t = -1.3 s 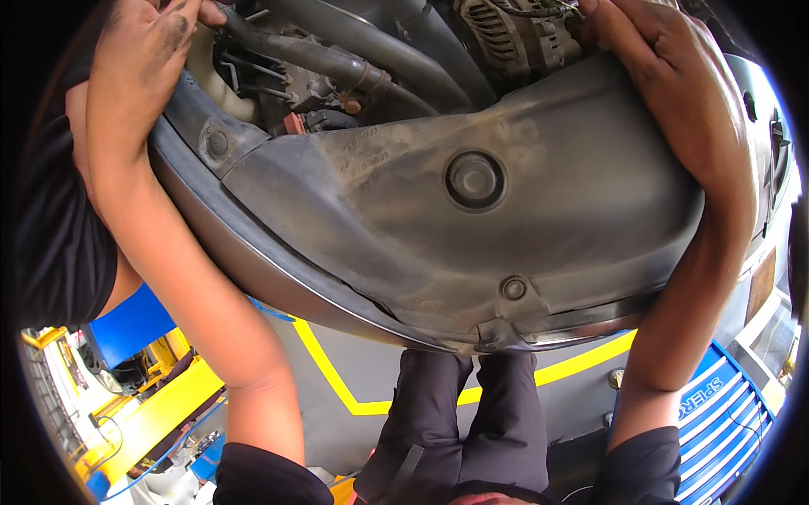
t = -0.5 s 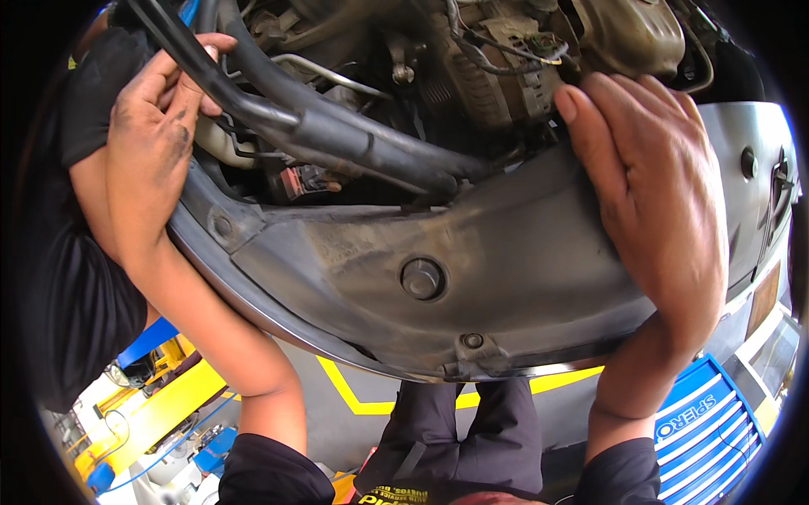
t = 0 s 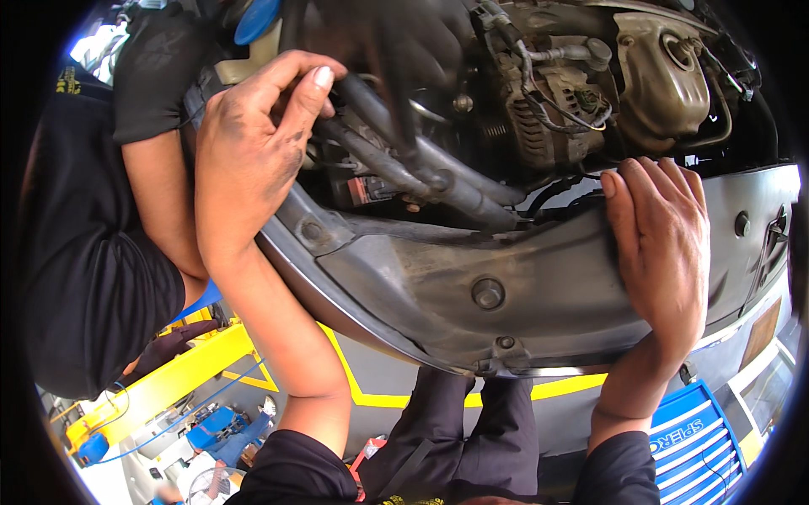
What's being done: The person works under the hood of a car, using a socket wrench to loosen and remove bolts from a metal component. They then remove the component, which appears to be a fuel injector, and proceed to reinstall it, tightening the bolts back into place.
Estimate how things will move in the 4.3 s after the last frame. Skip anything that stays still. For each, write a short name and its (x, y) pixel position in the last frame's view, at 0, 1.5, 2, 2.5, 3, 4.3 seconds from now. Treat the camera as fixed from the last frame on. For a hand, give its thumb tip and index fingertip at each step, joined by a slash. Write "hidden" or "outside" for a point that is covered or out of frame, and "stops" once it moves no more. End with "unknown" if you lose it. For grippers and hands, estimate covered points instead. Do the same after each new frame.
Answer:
left hand: (333, 68)/(332, 72) (320, 56)/(315, 73) (287, 55)/(299, 70) (248, 84)/(270, 101) (236, 98)/(257, 111) (279, 74)/(295, 87)
right hand: (609, 172)/(632, 197) (616, 170)/(630, 192) (567, 174)/(541, 124) (422, 124)/(428, 114) (398, 148)/(414, 144) (489, 142)/(471, 98)

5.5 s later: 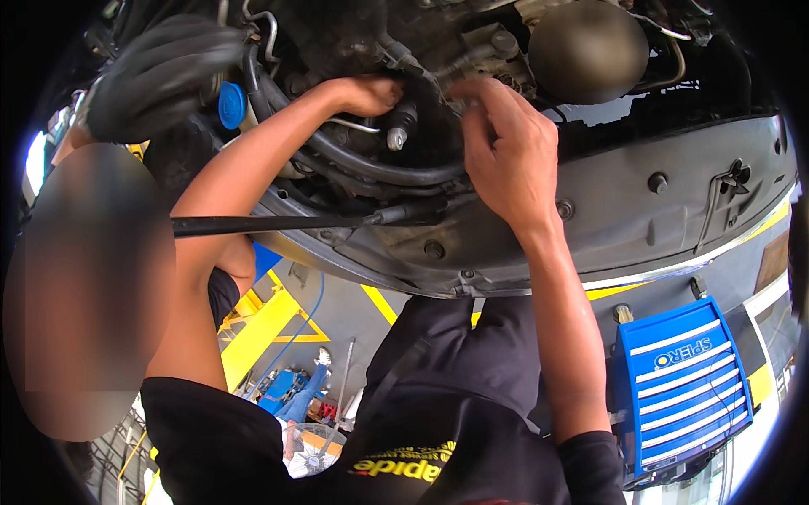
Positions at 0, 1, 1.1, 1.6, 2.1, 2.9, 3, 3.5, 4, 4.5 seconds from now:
left hand: (406, 95)/(409, 92) (411, 95)/(409, 95) (411, 95)/(409, 95) (407, 101)/(403, 100) (306, 173)/(313, 149) (299, 183)/(305, 170) (298, 182)/(305, 169) (307, 184)/(311, 172) (307, 184)/(311, 173) (307, 177)/(314, 166)
right hand: (475, 108)/(465, 93) (478, 106)/(466, 88) (479, 106)/(466, 88) (476, 105)/(462, 89) (427, 114)/(436, 109) (410, 103)/(424, 117) (399, 102)/(414, 111) (399, 95)/(417, 102) (323, 107)/(358, 94) (333, 95)/(374, 82)

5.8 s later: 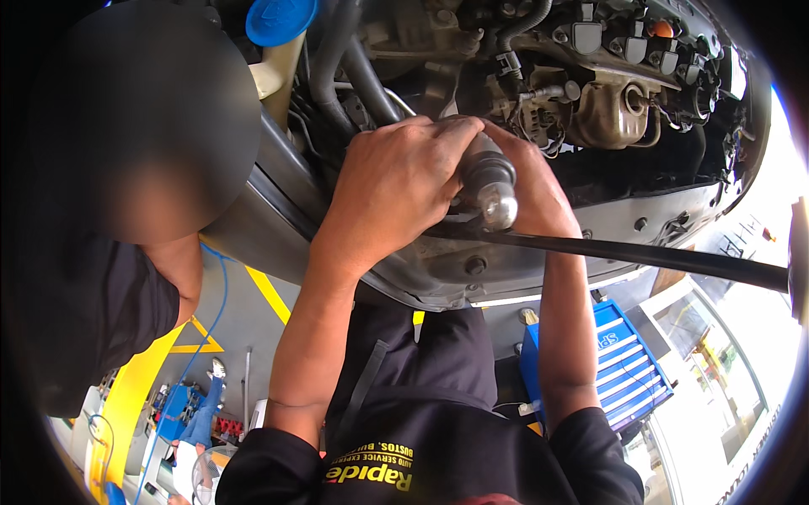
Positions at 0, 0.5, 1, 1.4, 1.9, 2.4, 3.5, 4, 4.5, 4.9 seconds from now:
metal belt tensioner assembly with pulley and damper: (473, 149) (500, 142) (519, 167) (528, 136) (510, 146) (513, 126) (546, 107) (579, 94) (566, 87) (564, 86)
left hand: (447, 172)/(484, 119) (514, 168)/(495, 133) (466, 94)/(467, 113) unknown
right hand: (471, 180)/(470, 121) (482, 168)/(480, 140) (543, 194)/(548, 173) (542, 204)/(551, 183) (554, 162)/(496, 109) (562, 110)/(526, 62) (541, 115)/(509, 81) (532, 104)/(509, 114) (523, 103)/(510, 121) (514, 107)/(505, 128)

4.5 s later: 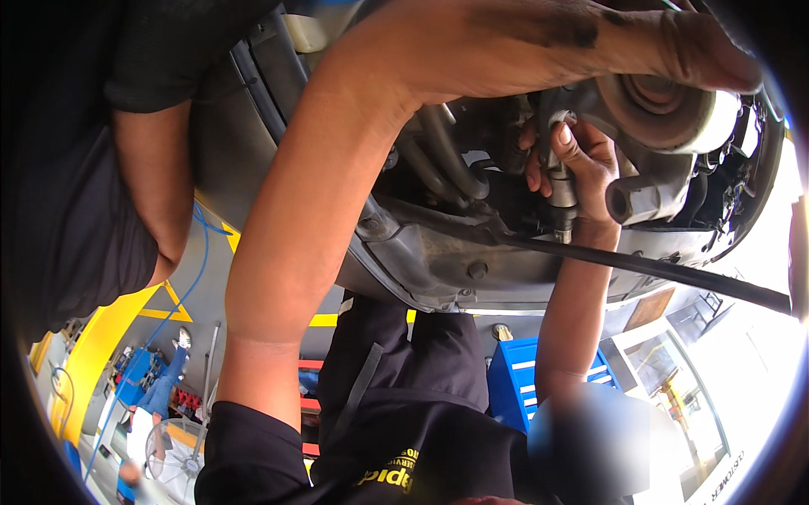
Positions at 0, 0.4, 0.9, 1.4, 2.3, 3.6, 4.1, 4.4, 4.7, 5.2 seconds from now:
metal belt tensioner assembly with pulley and damper: (594, 114) (593, 111) (571, 127) (556, 176) (559, 192) (574, 172) (566, 174) (558, 161) (548, 165) (535, 152)
right hand: (556, 119)/(537, 134) (547, 122)/(531, 140) (548, 133)/(530, 124) (551, 171)/(535, 136) (561, 180)/(550, 140) (566, 177)/(558, 132) (561, 179)/(553, 131) (559, 174)/(552, 127) (551, 175)/(541, 136) (536, 183)/(518, 154)

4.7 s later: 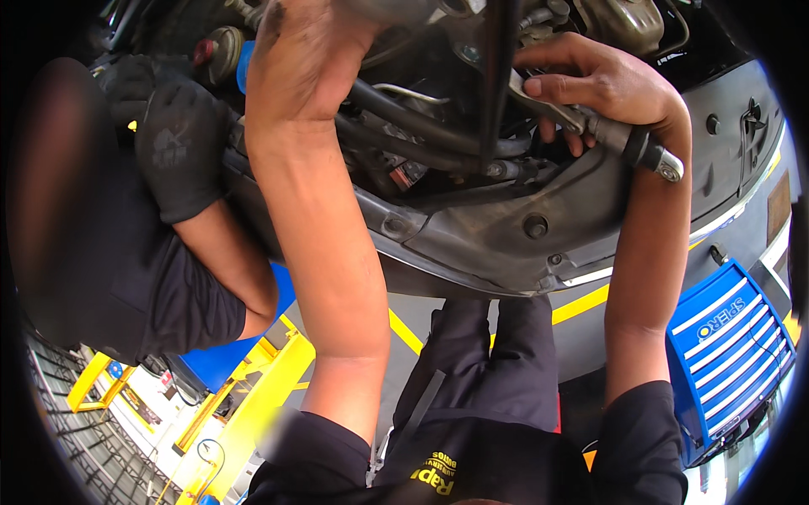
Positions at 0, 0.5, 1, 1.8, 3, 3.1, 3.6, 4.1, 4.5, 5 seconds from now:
metal belt tensioner assembly with pulley and damper: (512, 78) (493, 76) (485, 68) (494, 71) (503, 99) (514, 104) (499, 129) (495, 117) (484, 107) (512, 114)
left hand: outside outside outside outside (448, 43)/(463, 48) (470, 53)/(473, 63) (467, 136)/(457, 140) (444, 58)/(455, 61) (449, 70)/(459, 69) (475, 113)/(477, 106)
right hand: (532, 87)/(512, 60) (529, 105)/(511, 92) (527, 108)/(514, 92) (529, 114)/(512, 94) (629, 140)/(603, 133) (633, 136)/(616, 131) (563, 141)/(562, 140) (559, 158)/(544, 153) (527, 157)/(514, 145) (536, 151)/(549, 142)

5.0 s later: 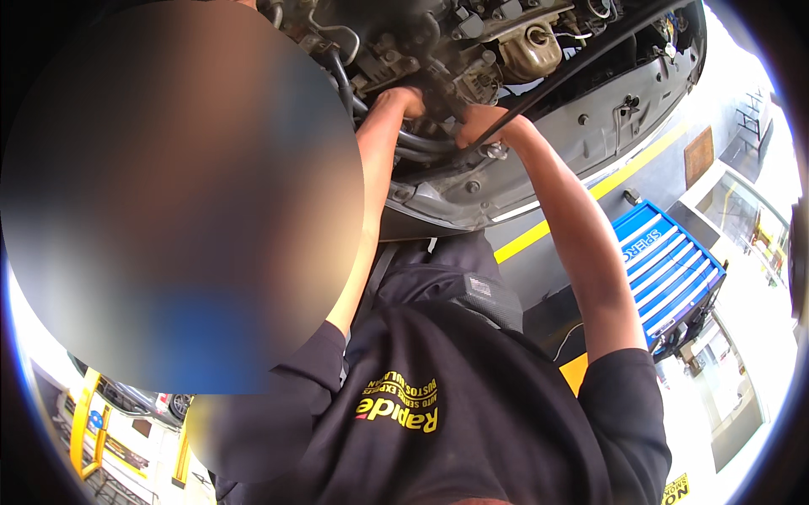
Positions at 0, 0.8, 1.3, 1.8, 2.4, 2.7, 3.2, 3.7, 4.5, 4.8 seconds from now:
metal belt tensioner assembly with pulley and damper: (445, 116) (438, 124) (434, 137) (460, 133) (448, 127) (456, 120) (463, 119) (445, 121) (424, 110) (423, 112)
left hand: (417, 114)/(416, 107) (423, 127)/(421, 115) (415, 124)/(410, 113) (428, 137)/(414, 123) (406, 137)/(398, 123) (406, 130)/(409, 107) (434, 101)/(419, 88) (413, 87)/(402, 87) (390, 105)/(390, 103) (389, 114)/(396, 103)
right hand: (465, 143)/(471, 135) (451, 139)/(458, 137) (416, 127)/(430, 126) (480, 143)/(484, 143) (447, 117)/(455, 124) (461, 110)/(467, 121) (504, 111)/(497, 121) (464, 134)/(469, 143) (430, 125)/(441, 133) (427, 125)/(435, 133)

